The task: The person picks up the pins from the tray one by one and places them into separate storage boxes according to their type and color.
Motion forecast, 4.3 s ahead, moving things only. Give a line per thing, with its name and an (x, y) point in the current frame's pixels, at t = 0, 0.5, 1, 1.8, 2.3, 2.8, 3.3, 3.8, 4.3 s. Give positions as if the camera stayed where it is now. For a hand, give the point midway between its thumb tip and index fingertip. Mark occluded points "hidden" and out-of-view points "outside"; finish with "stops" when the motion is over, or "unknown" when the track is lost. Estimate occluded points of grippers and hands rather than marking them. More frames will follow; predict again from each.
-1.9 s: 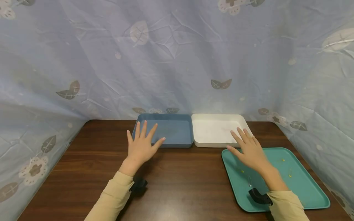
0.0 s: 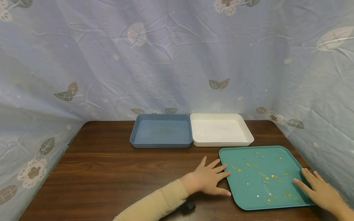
teal plastic tray: (270, 177) (254, 178) (230, 178) (199, 177) (190, 176) stops
right hand: (297, 173) (283, 176) (262, 183) (234, 185) (226, 180) (222, 163) (216, 155) (209, 157) (206, 168)

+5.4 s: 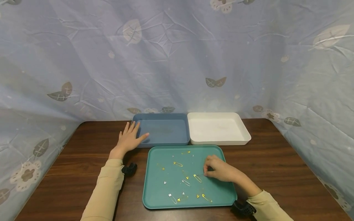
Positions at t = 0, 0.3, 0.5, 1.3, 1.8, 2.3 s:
silver safety pin: (202, 173) (200, 171) (200, 167) (187, 144) (175, 129) (171, 119)
right hand: (205, 174) (205, 172) (204, 169) (191, 147) (178, 132) (172, 122)

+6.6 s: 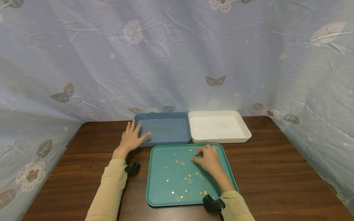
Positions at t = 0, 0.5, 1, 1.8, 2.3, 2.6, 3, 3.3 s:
silver safety pin: (192, 156) (191, 157) (192, 157) (189, 143) (184, 136) (181, 131) (179, 124) (177, 120)
right hand: (193, 158) (194, 158) (195, 159) (191, 147) (186, 140) (184, 134) (181, 127) (180, 124)

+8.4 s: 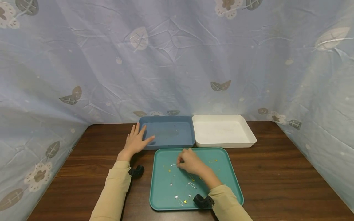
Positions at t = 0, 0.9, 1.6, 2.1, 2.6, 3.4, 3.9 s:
silver safety pin: (174, 165) (175, 165) (174, 161) (173, 149) (174, 136) (169, 122) (165, 120)
right hand: (177, 165) (180, 164) (179, 160) (178, 152) (177, 141) (171, 125) (168, 121)

